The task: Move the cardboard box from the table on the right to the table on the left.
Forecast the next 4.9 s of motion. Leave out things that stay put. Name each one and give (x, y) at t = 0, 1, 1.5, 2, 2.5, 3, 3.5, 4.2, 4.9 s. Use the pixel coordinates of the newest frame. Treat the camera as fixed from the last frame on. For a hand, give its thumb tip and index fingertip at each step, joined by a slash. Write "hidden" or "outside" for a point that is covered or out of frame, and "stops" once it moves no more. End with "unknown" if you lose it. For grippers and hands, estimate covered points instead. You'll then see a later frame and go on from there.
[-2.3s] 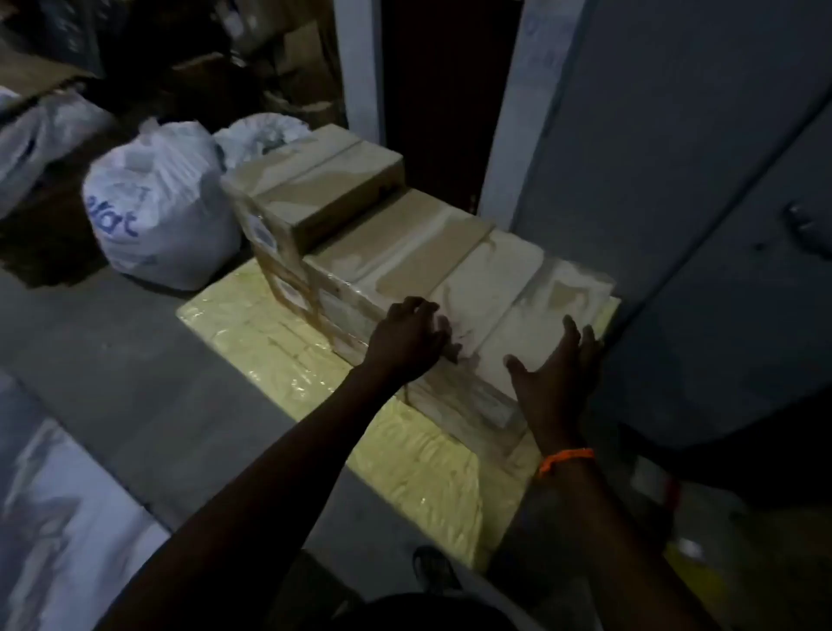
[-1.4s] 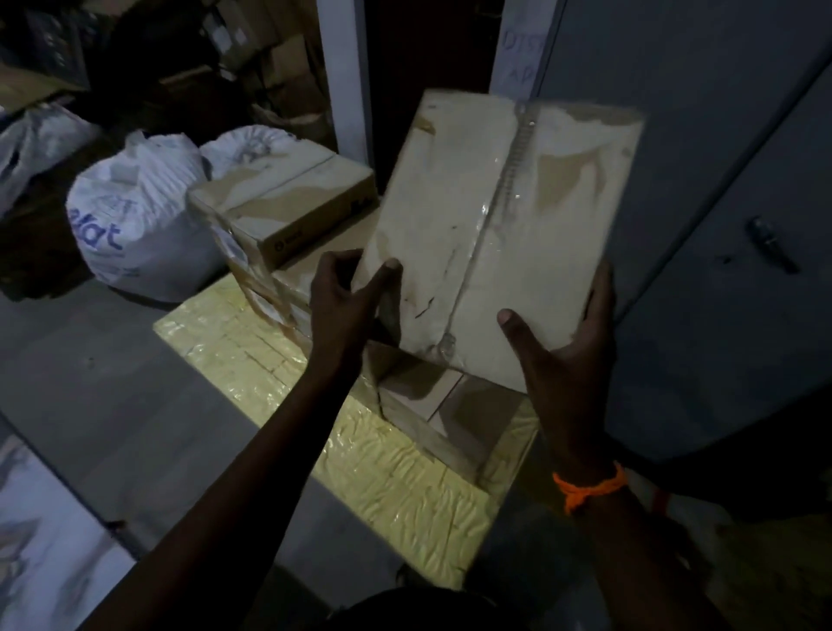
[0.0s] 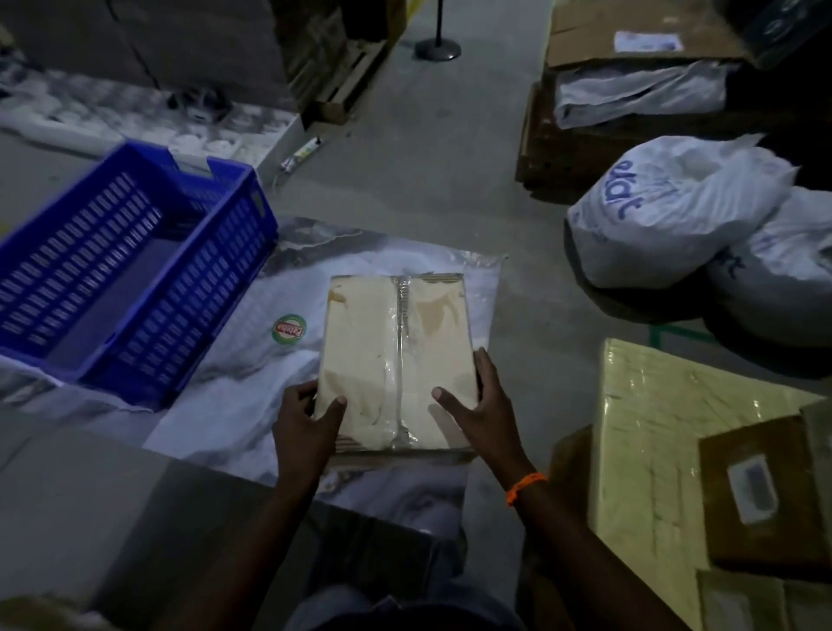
cardboard box with brown tape and barcode labels: (395, 364) (376, 310) (368, 326) (364, 320) (364, 313) (369, 359) (371, 359) (371, 307) (359, 332)
left hand: (342, 399)/(320, 390) (296, 272)/(304, 270) (241, 323)/(279, 316) (314, 295)/(308, 270) (272, 316)/(282, 308) (303, 405)/(295, 391) (320, 369)/(313, 341) (294, 348)/(291, 330) (284, 294)/(296, 292)
right hand: (434, 394)/(475, 351) (451, 295)/(457, 282) (468, 357)/(454, 342) (433, 293)/(435, 280) (456, 330)/(450, 307) (433, 386)/(438, 382) (409, 354)/(420, 335) (429, 357)/(444, 320) (440, 298)/(434, 289)

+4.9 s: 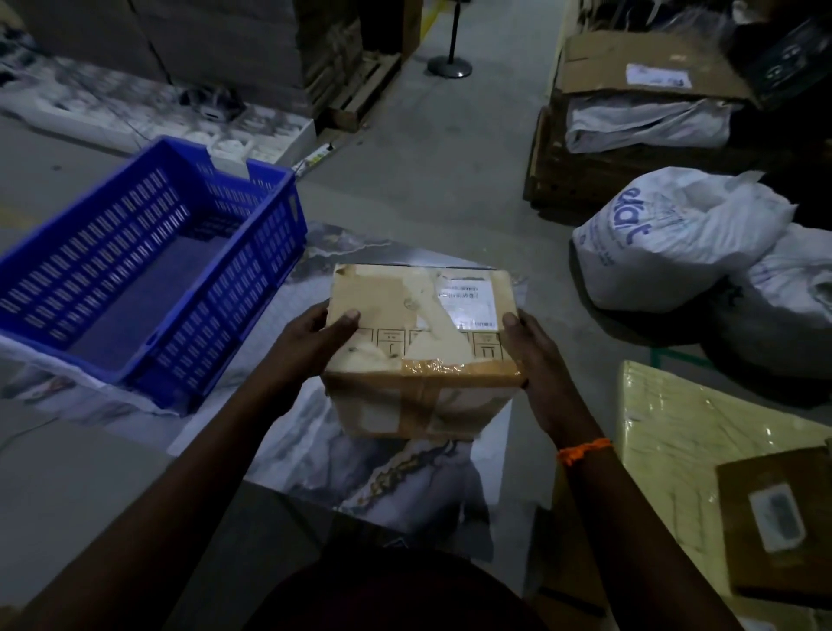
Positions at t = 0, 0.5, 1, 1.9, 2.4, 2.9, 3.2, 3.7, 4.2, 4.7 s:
cardboard box with brown tape and barcode labels: (422, 347) (408, 319) (370, 317) (383, 311) (395, 384) (396, 383) (399, 338) (410, 353) (410, 345) (410, 343)
left hand: (353, 305)/(357, 303) (338, 314)/(335, 324) (292, 300)/(283, 288) (300, 335)/(282, 289) (308, 414)/(301, 423) (329, 350)/(319, 326) (289, 306)/(297, 294) (316, 376)/(304, 362) (389, 344)/(383, 309) (392, 345)/(387, 313)
right hand: (508, 318)/(496, 307) (472, 297)/(468, 264) (387, 347)/(386, 338) (463, 334)/(478, 299) (500, 406)/(496, 421) (455, 343)/(460, 330) (503, 313)/(495, 311) (502, 368)/(510, 355) (419, 335)/(434, 295) (409, 338)/(422, 302)

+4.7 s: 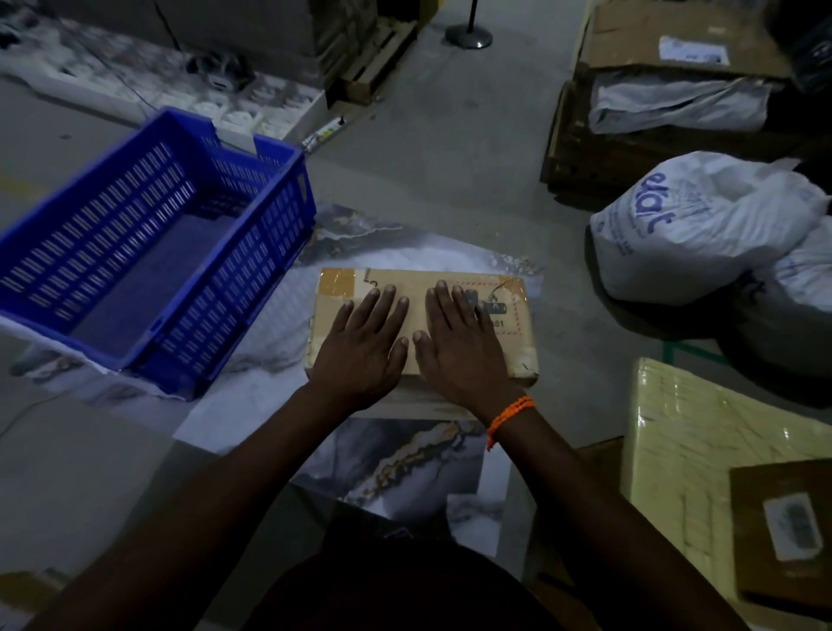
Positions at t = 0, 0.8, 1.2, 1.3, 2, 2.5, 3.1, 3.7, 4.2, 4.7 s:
cardboard box with brown tape and barcode labels: (421, 338) (423, 346) (421, 318) (421, 333) (416, 399) (417, 397) (415, 398) (415, 394) (418, 397) (424, 345)
left hand: (403, 340)/(399, 305) (378, 328)/(352, 279) (366, 305)/(337, 238) (360, 319)/(320, 249) (347, 469)/(327, 450) (422, 491)/(408, 426) (381, 420)/(366, 368) (398, 392)/(373, 339) (364, 355)/(332, 328) (339, 338)/(302, 311)
right hand: (421, 334)/(435, 295) (471, 320)/(526, 283) (489, 314)/(518, 295) (488, 334)/(525, 307) (460, 483)/(523, 424) (405, 489)/(423, 416) (442, 413)/(469, 356) (437, 379)/(462, 330) (474, 335)/(492, 330) (520, 327)/(537, 311)

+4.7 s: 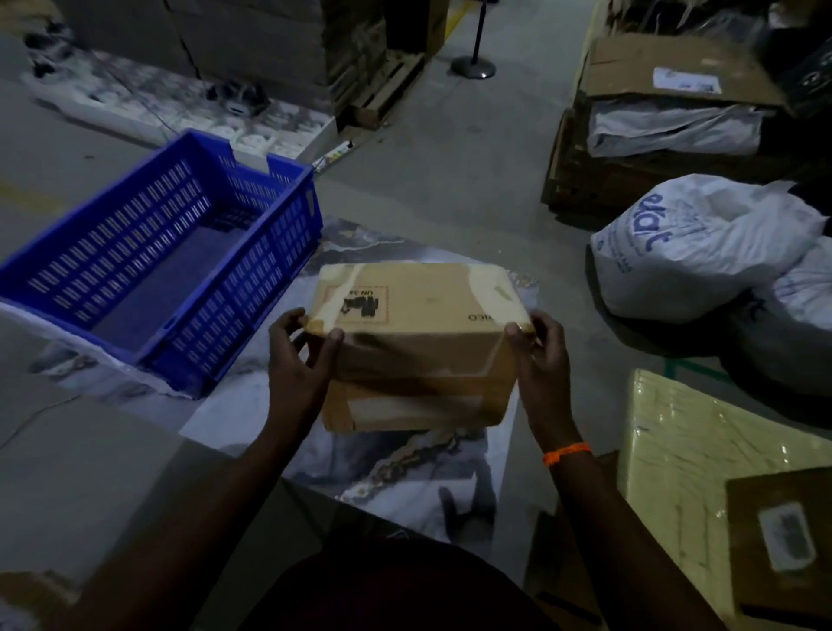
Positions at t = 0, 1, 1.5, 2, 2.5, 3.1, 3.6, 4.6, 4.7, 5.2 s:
cardboard box with brown tape and barcode labels: (417, 343) (412, 357) (412, 357) (416, 336) (406, 346) (397, 348) (404, 351) (350, 315) stops
left hand: (338, 334)/(305, 310) (393, 362)/(389, 328) (369, 352)/(352, 305) (364, 339)/(319, 283) (352, 386)/(335, 374) (391, 408)/(371, 366) (370, 355)/(321, 307) (318, 314)/(269, 251) (329, 300)/(283, 245) (345, 294)/(333, 258)
right hand: (508, 328)/(526, 315) (404, 359)/(415, 320) (450, 351)/(480, 308) (475, 324)/(509, 307) (460, 392)/(498, 364) (445, 390)/(476, 363) (468, 372)/(469, 371) (412, 309)/(415, 292) (397, 299)/(413, 273) (356, 292)/(373, 254)

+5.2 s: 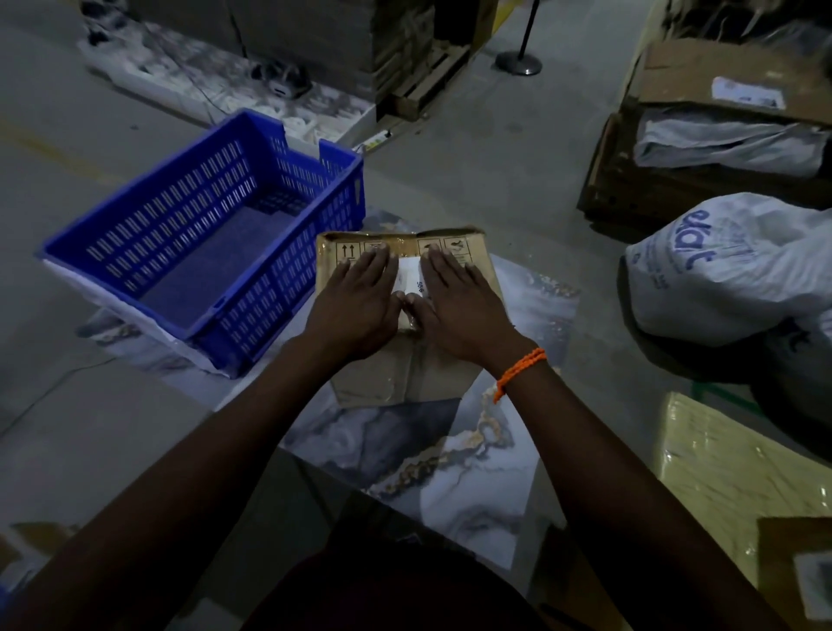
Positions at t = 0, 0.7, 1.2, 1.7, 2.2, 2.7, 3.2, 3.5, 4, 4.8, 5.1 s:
cardboard box with brown tape and barcode labels: (406, 312) (408, 311) (406, 310) (420, 309) (411, 351) (428, 309) (436, 340) (432, 341) (432, 343) (438, 345) (439, 342)
left hand: (399, 290)/(388, 253) (398, 352)/(381, 313) (371, 282)/(342, 248) (361, 315)/(328, 284) (366, 364)/(336, 345) (366, 333)/(358, 305) (351, 349)/(359, 346) (427, 330)/(416, 286) (443, 334)/(432, 298) (427, 377)/(439, 343) (424, 377)/(429, 344)
right hand: (410, 290)/(428, 252) (425, 343)/(440, 311) (459, 273)/(487, 254) (487, 326)/(496, 309) (458, 365)/(482, 354) (488, 342)/(507, 295) (541, 378)/(525, 363) (503, 325)/(510, 291) (469, 332)/(474, 294) (458, 371)/(464, 335) (475, 381)/(483, 338)

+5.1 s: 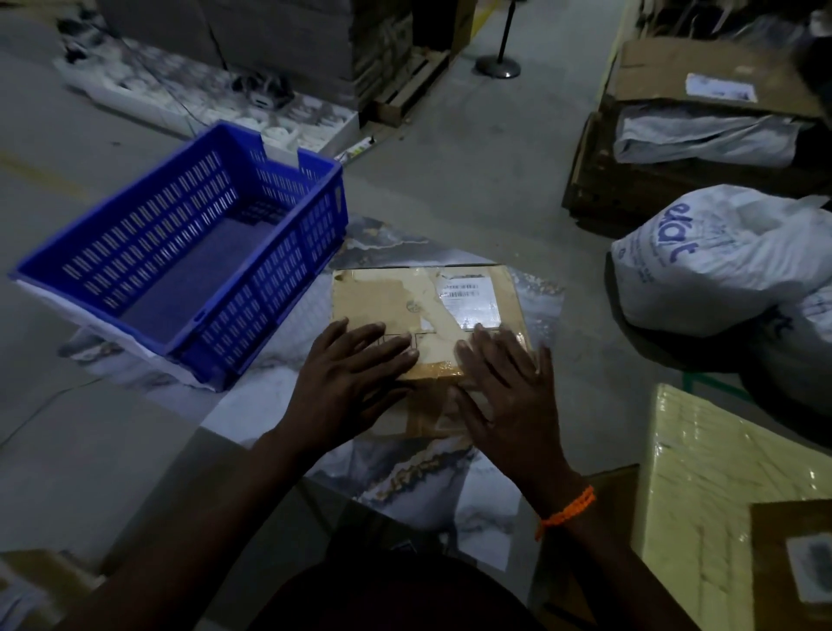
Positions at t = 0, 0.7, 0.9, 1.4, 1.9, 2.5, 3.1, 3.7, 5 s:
cardboard box with brown tape and barcode labels: (428, 345) (437, 311) (418, 312) (414, 346) (428, 358) (387, 277) (380, 264) (380, 264) hidden
left hand: (406, 381)/(410, 347) (396, 342)/(364, 310) (353, 340)/(340, 355) (316, 350)/(323, 289) (346, 370)/(343, 330) (317, 316)/(310, 255) (352, 331)/(357, 302) outside outside
right hand: (458, 382)/(465, 339) (473, 236)/(500, 236) (379, 243)/(415, 201) (333, 376)/(381, 319) (414, 404)/(470, 385) (359, 333)/(406, 285) (415, 375)/(454, 347) outside outside

